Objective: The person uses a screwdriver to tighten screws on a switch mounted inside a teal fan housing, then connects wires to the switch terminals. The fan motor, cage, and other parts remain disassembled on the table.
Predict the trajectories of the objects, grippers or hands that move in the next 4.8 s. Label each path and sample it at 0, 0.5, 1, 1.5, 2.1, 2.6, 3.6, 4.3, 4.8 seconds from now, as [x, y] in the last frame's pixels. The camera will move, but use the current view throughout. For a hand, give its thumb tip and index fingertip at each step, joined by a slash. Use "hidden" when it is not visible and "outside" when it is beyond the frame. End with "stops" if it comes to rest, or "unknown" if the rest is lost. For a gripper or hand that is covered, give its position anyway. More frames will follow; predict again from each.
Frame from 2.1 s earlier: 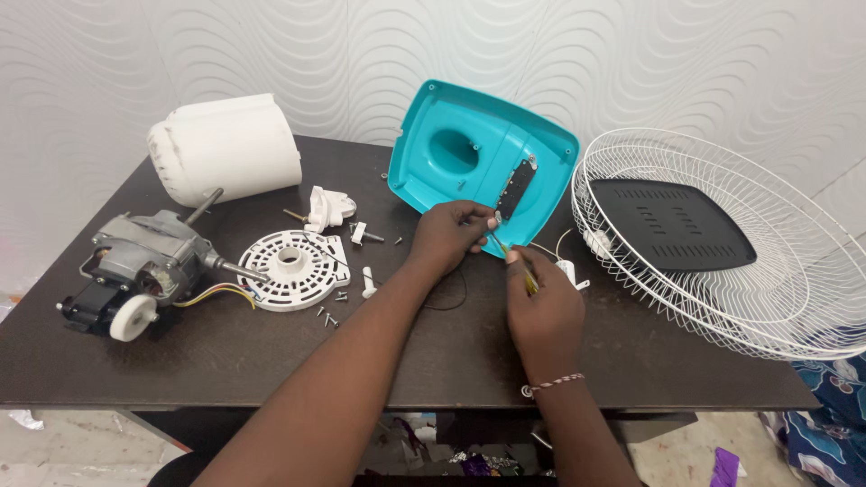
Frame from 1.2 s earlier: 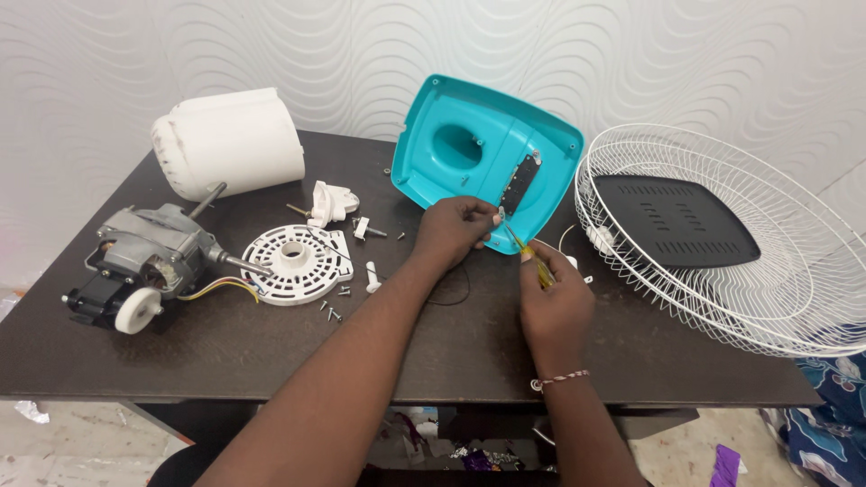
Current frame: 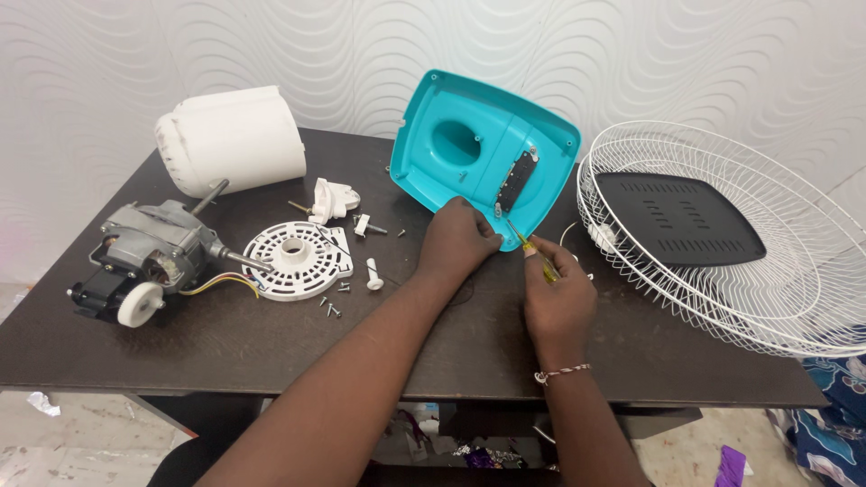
yellow-handled screwdriver: [530, 252] [531, 251] [530, 251] [528, 248] [534, 248] [544, 246] [531, 239] [533, 241] [534, 222]
teal fan housing: [486, 156] [482, 157] [483, 157] [485, 155] [494, 160] [503, 161] stops
left hand: [500, 242]/[482, 241] [495, 213]/[486, 223] [496, 205]/[488, 211] [500, 206]/[495, 203] [508, 207]/[508, 208] [520, 207]/[520, 209] stops
right hand: [530, 252]/[534, 240] [532, 252]/[533, 242] [531, 251]/[533, 240] [522, 248]/[532, 244] [531, 246]/[538, 242] [538, 242]/[550, 241] [532, 241]/[541, 235] [522, 239]/[533, 228] [523, 229]/[533, 207]

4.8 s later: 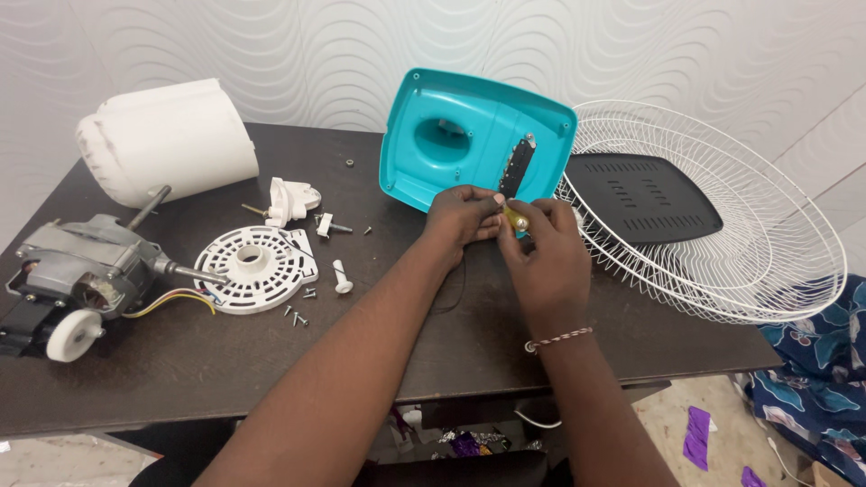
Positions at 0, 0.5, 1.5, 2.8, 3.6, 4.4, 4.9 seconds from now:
yellow-handled screwdriver: [514, 218] [506, 242] [550, 240] [509, 221] [547, 251] [538, 258] [536, 218]
left hand: [500, 196]/[498, 200] [499, 198]/[499, 200] [484, 202]/[496, 204] [473, 192]/[485, 201] [499, 209]/[497, 196] stops
right hand: [504, 225]/[513, 201] [501, 257]/[497, 238] [550, 239]/[569, 230] [490, 213]/[497, 211] [517, 198]/[520, 203] [509, 211]/[512, 209] [508, 209]/[518, 204]

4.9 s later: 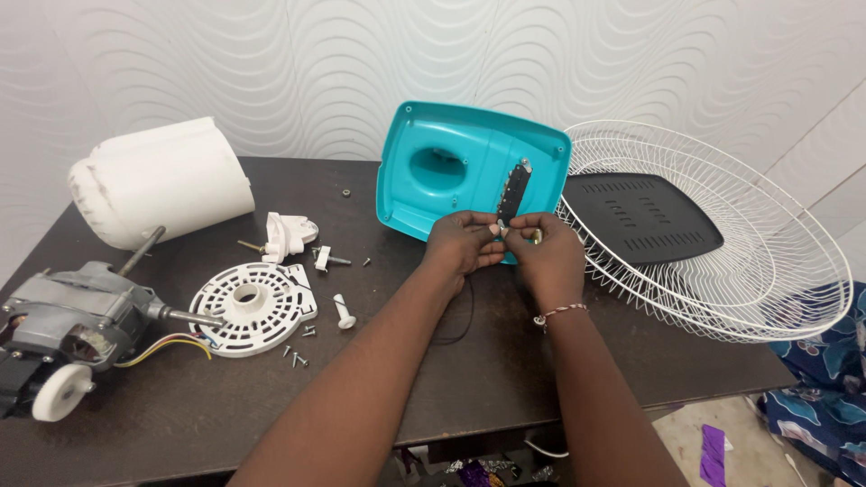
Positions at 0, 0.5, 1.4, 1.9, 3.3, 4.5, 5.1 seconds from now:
yellow-handled screwdriver: [536, 239] [535, 232] [539, 291] [575, 279] [530, 270] [531, 270] [521, 268]
right hand: [507, 232]/[517, 226] [506, 229]/[515, 230] [538, 231]/[536, 218] [582, 277]/[596, 272] [525, 276]/[548, 283] [526, 275]/[549, 280] [513, 274]/[530, 263]

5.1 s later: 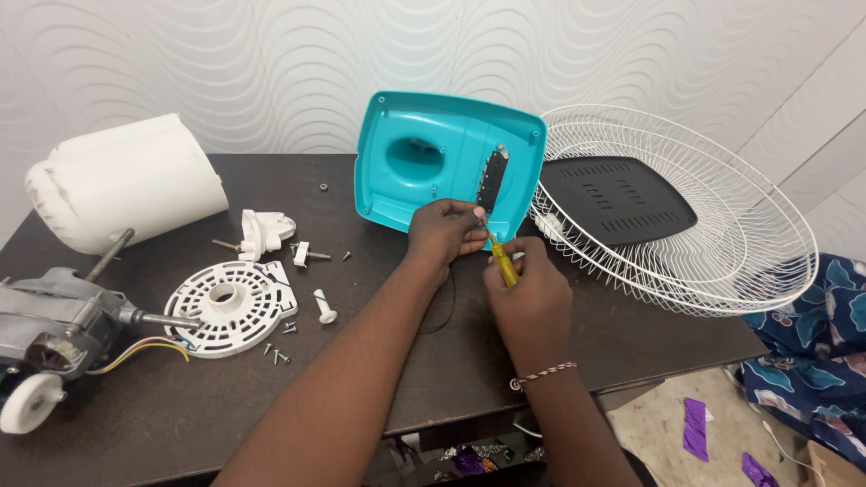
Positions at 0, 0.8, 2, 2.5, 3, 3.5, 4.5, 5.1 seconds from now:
yellow-handled screwdriver: [501, 256] [494, 242] [500, 241] [497, 244] [496, 244] [491, 240] stops
right hand: [493, 261]/[509, 250] [494, 245]/[504, 258] [494, 246]/[510, 246] [490, 250]/[510, 249] [483, 240]/[510, 244] [493, 229]/[480, 246] [495, 231]/[482, 250] [488, 238]/[488, 243]

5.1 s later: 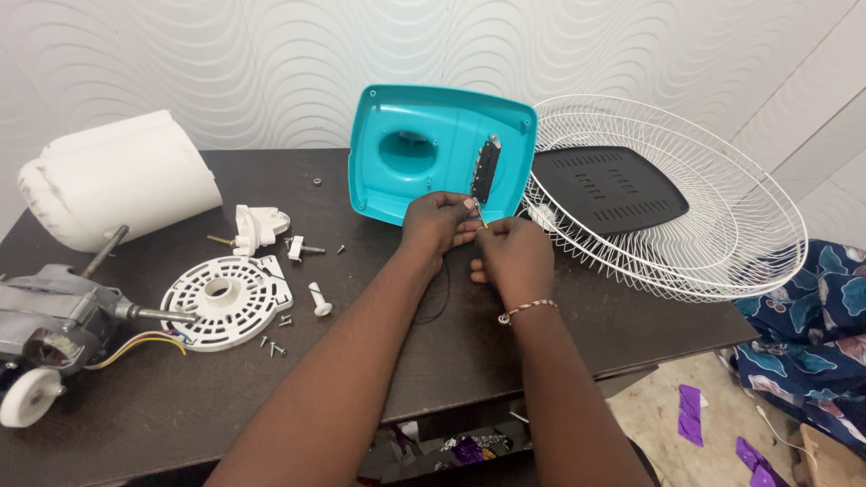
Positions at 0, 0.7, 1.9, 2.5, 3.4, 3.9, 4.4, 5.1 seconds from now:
yellow-handled screwdriver: [486, 230] [481, 236] [483, 249] [505, 243] [491, 244] [491, 242] [488, 240] [493, 234]
right hand: [482, 230]/[483, 236] [477, 220]/[466, 230] [468, 229]/[473, 221] [495, 252]/[511, 223] [488, 255]/[499, 243] [489, 256]/[501, 245] [489, 244]/[490, 248] [496, 237]/[498, 255]

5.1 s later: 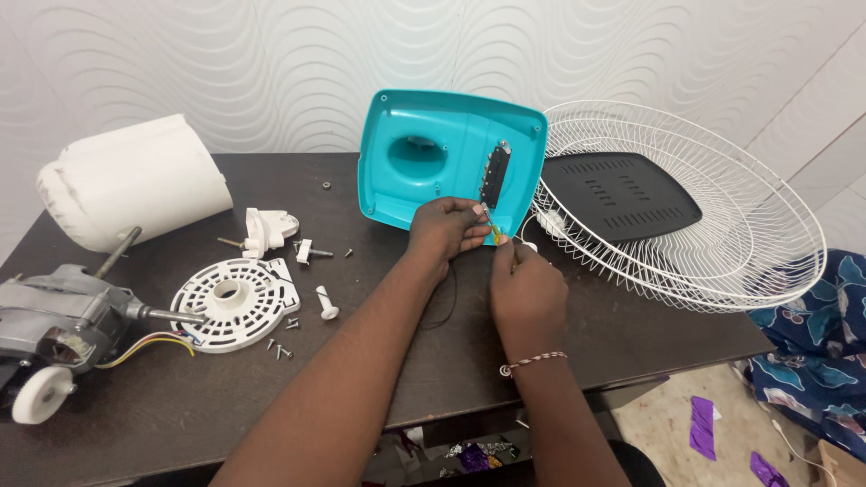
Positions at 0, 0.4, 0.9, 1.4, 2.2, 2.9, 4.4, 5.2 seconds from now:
yellow-handled screwdriver: [501, 239] [503, 245] [495, 243] [500, 244] [493, 244] [494, 245] [469, 237] [419, 276]
teal fan housing: [452, 165] [452, 164] [451, 166] [449, 166] [451, 167] [450, 166] [469, 162] [469, 162]
thin black wire: [455, 300] [454, 299] [454, 299] [453, 300] [455, 300] [453, 301] [426, 326] hidden
left hand: [478, 205]/[481, 209] [478, 205]/[481, 210] [477, 205]/[480, 210] [477, 205]/[480, 210] [477, 206]/[481, 211] [476, 207]/[479, 210] [465, 212]/[468, 206] [357, 305]/[359, 300]
right hand: [504, 242]/[506, 261] [497, 251]/[514, 253] [500, 244]/[487, 266] [494, 250]/[510, 252] [495, 246]/[493, 268] [497, 234]/[496, 256] [466, 242]/[469, 241] [432, 287]/[430, 271]

